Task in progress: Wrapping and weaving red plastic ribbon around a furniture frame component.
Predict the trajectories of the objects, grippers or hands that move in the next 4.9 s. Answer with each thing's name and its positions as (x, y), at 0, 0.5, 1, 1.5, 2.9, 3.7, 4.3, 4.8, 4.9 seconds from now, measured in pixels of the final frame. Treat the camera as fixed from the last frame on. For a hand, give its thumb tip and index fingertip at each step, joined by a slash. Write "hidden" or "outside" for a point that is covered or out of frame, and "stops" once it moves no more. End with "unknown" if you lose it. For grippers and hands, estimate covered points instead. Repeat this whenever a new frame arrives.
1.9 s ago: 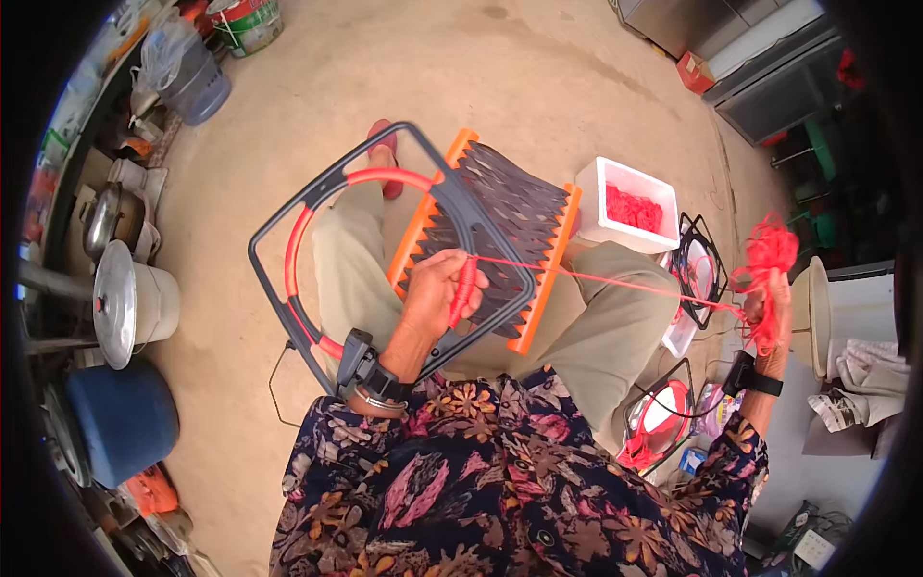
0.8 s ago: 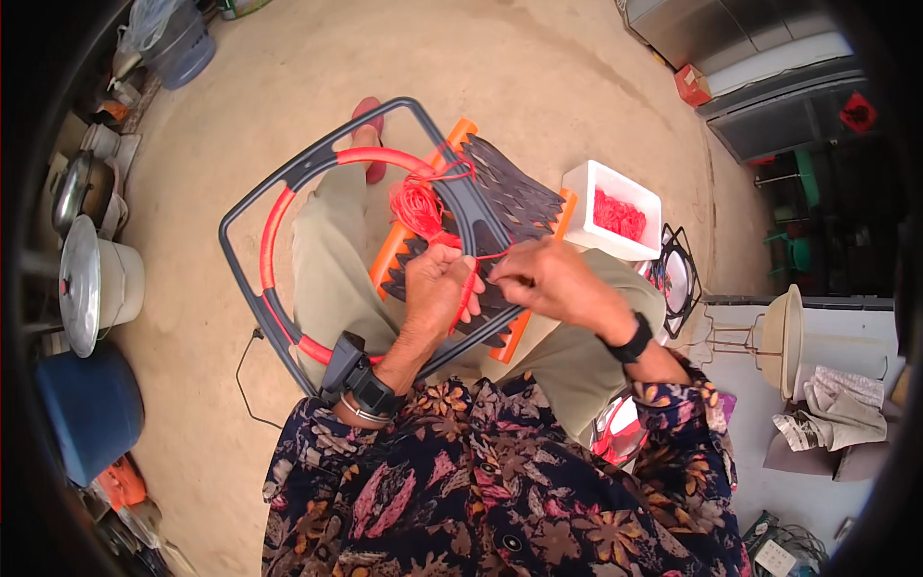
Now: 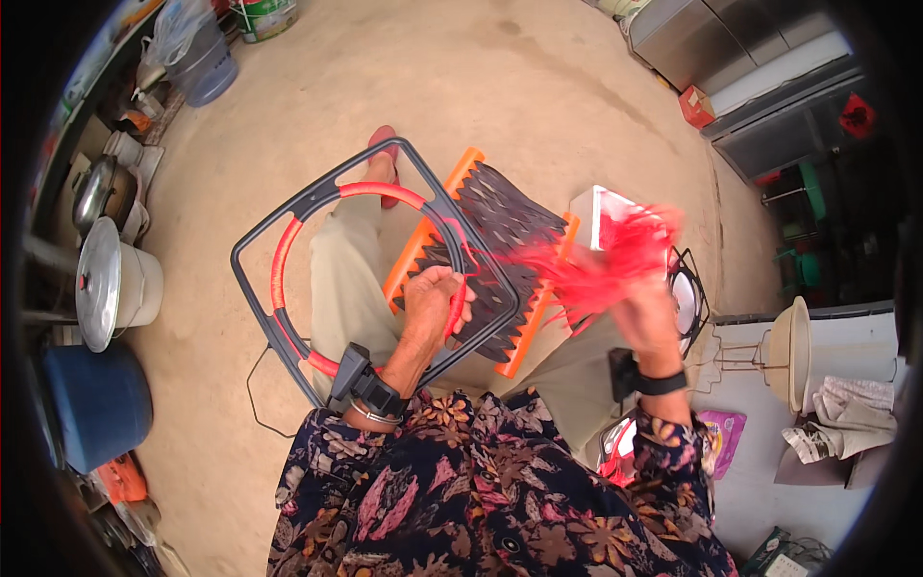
dark grey plastic frame with red-wrapped ring: (371, 277) (376, 277) (395, 282) (345, 277) (405, 288) (337, 279) (398, 283) stops
bundle of red plastic ribbon: (613, 263) (691, 284) (467, 269) (437, 262) (471, 266) (430, 264) (526, 287) (474, 296) (522, 300)
left hand: (456, 271)/(460, 277) (467, 281)/(470, 289) (499, 311)/(501, 312) (438, 258)/(441, 263) (502, 318)/(509, 317) (428, 257)/(427, 265) (491, 304)/(499, 304) (487, 312)/(499, 308) (486, 303)/(490, 306)
right hand: (617, 275)/(612, 249) (704, 269)/(698, 259) (483, 282)/(461, 275) (472, 280)/(458, 277) (475, 284)/(450, 271) (461, 274)/(449, 268) (545, 265)/(538, 250) (487, 316)/(490, 284) (541, 296)/(540, 270)

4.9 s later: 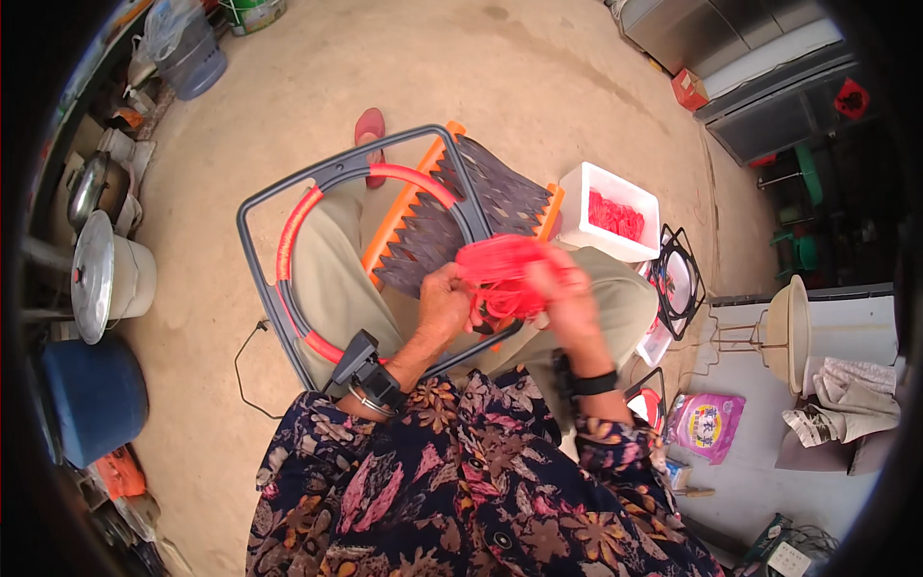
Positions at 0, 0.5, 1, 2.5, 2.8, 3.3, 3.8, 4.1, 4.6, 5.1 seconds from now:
dark grey plastic frame with red-wrapped ring: (376, 263) (375, 261) (380, 265) (358, 249) (338, 248) (372, 251) (387, 253) (388, 254) (384, 257) (376, 259)
bundle of red plastic ribbon: (508, 274) (680, 305) (575, 166) (454, 272) (445, 265) (690, 241) (675, 281) (620, 266) (710, 303) (731, 356)
left hand: (473, 280)/(477, 283) (469, 269)/(472, 277) (481, 285)/(484, 295) (454, 237)/(453, 256) (440, 237)/(435, 256) (463, 252)/(466, 266) (478, 278)/(478, 286) (478, 282)/(473, 291) (458, 268)/(459, 274) (440, 249)/(443, 256)
right hand: (527, 269)/(527, 244) (713, 289)/(693, 305) (589, 205)/(589, 159) (493, 269)/(478, 256) (458, 265)/(452, 259) (713, 231)/(685, 227) (697, 283)/(681, 273) (653, 260)/(633, 249) (725, 304)/(721, 291) (732, 347)/(730, 341)

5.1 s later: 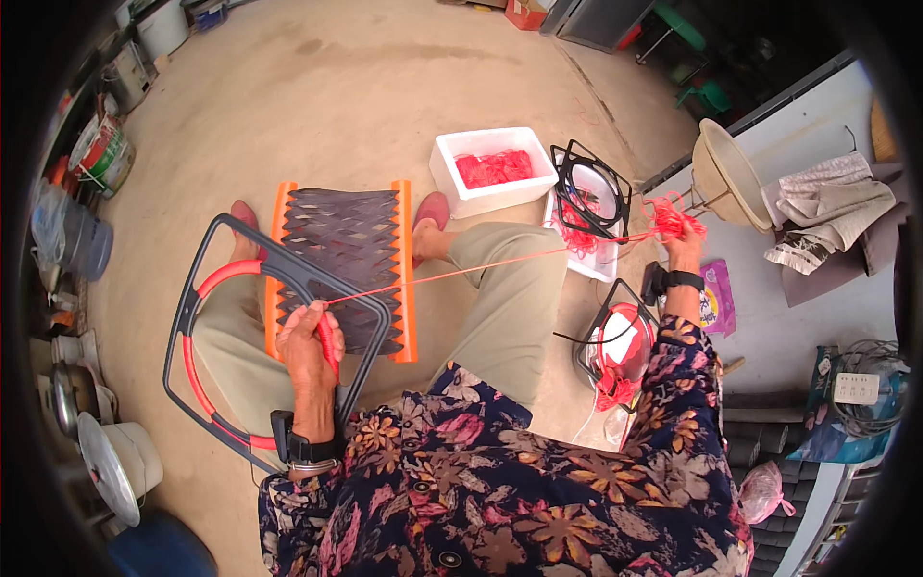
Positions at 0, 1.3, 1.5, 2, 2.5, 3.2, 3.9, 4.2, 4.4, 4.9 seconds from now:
dark grey plastic frame with red-wrapped ring: (268, 346) (249, 336) (242, 336) (246, 348) (242, 341) (296, 330) (253, 341) (256, 338) (250, 335) (244, 345)
bundle of red plastic ribbon: (674, 224) (340, 322) (334, 324) (468, 208) (706, 194) (332, 305) (334, 321) (623, 160) (710, 198) (553, 100)
left hand: (313, 304)/(321, 308) (327, 290)/(331, 308) (319, 291)/(322, 309) (313, 296)/(317, 305) (308, 291)/(312, 294) (395, 322)/(397, 320) (314, 292)/(319, 298) (321, 301)/(327, 305) (308, 290)/(313, 287) (308, 301)/(318, 305)
right hand: (670, 215)/(665, 210) (322, 269)/(322, 268) (347, 313)/(342, 310) (470, 244)/(448, 238) (715, 184)/(704, 181) (338, 311)/(340, 311) (352, 304)/(332, 300) (630, 152)/(616, 164) (723, 178)/(707, 186) (566, 80)/(555, 93)

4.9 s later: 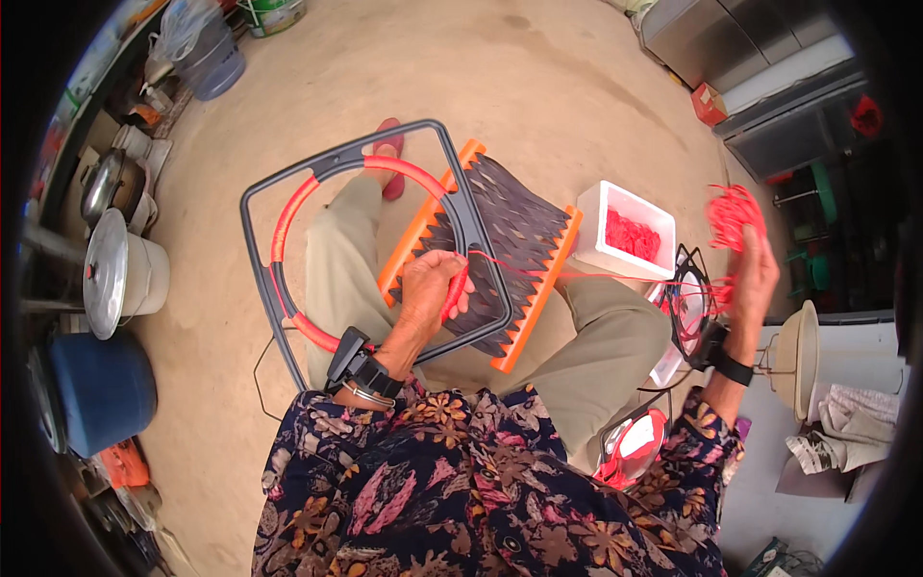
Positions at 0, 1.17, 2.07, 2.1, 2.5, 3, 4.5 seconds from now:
dark grey plastic frame with red-wrapped ring: (372, 254) (421, 268) (382, 243) (388, 247) (398, 243) (425, 258) (406, 247)
bundle of red plastic ribbon: (733, 238) (477, 277) (573, 258) (619, 265) (722, 412) (578, 247) (499, 286)
left hand: (459, 258)/(464, 267) (514, 313)/(518, 317) (479, 257)/(476, 267) (484, 265)/(481, 274) (486, 264)/(488, 267) (509, 315)/(509, 322) (496, 277)/(489, 281)
right hand: (750, 231)/(737, 233) (482, 269)/(468, 259) (609, 282)/(598, 243) (643, 287)/(632, 243) (731, 403)/(724, 402) (601, 279)/(595, 238) (527, 280)/(525, 269)

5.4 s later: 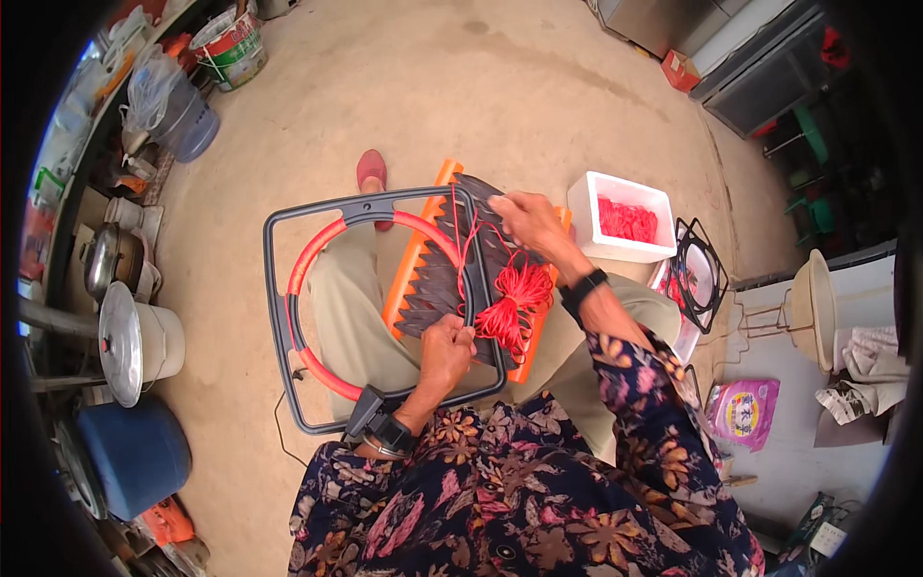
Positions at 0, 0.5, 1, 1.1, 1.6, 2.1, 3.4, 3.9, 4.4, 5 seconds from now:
dark grey plastic frame with red-wrapped ring: (381, 306) (373, 310) (371, 304) (374, 304) (368, 310) (382, 296) (407, 315) (413, 322) (409, 322) (398, 301)
bundle of red plastic ribbon: (515, 303) (507, 302) (506, 289) (504, 280) (694, 301) (713, 304) (517, 280) (523, 313) (549, 314) (443, 262)
left hand: (470, 328)/(469, 336) (465, 324)/(466, 331) (463, 313)/(464, 320) (464, 312)/(465, 320) (442, 290)/(443, 297) (457, 291)/(457, 294) (485, 323)/(495, 329) (483, 332)/(492, 340) (485, 334)/(488, 342) (482, 325)/(484, 342)
right hand: (499, 199)/(502, 212) (487, 190)/(487, 195) (495, 276)/(505, 309) (504, 279)/(508, 303) (704, 311)/(688, 318) (710, 316)/(705, 315) (505, 332)/(519, 290) (517, 343)/(520, 339) (551, 337)/(547, 337) (484, 265)/(473, 246)

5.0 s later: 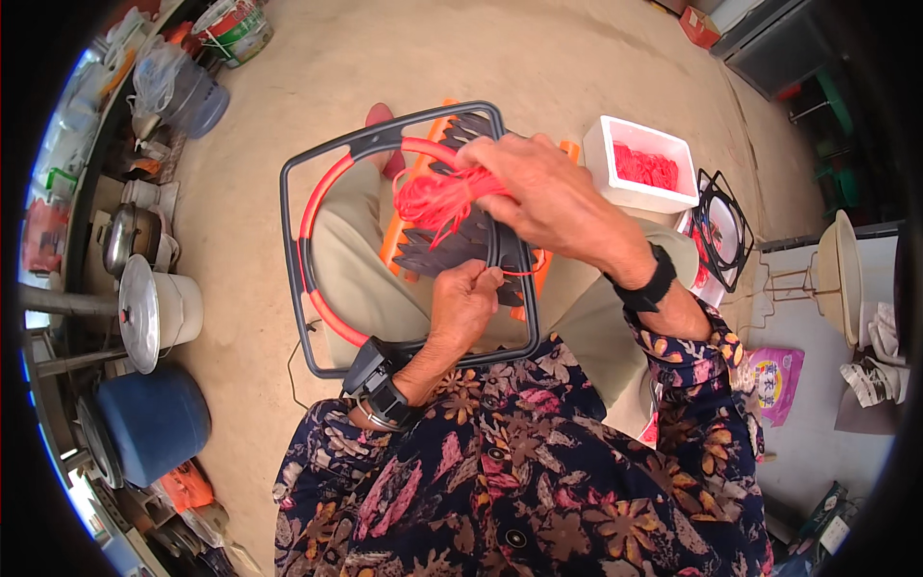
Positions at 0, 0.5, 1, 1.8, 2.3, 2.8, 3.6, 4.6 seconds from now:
dark grey plastic frame with red-wrapped ring: (405, 242) (410, 183) (394, 192) (397, 218) (402, 216) (424, 233) (379, 207) (419, 225)
bundle of red plastic ribbon: (447, 195) (518, 259) (493, 243) (761, 234) (664, 171) (478, 244) (477, 248) (639, 240)
left hand: (495, 268)/(498, 288) (497, 259)/(483, 264) (482, 210)/(483, 229) (477, 214)/(480, 228) (498, 230)/(501, 245) (527, 266)/(523, 283) (470, 197)/(474, 201) (511, 220)/(523, 235)
right hand: (491, 195)/(478, 174) (490, 237)/(475, 235) (497, 239)/(497, 241) (776, 232)/(761, 215) (688, 178)/(677, 153) (474, 205)/(470, 200) (500, 232)/(492, 231) (658, 211)/(642, 212)

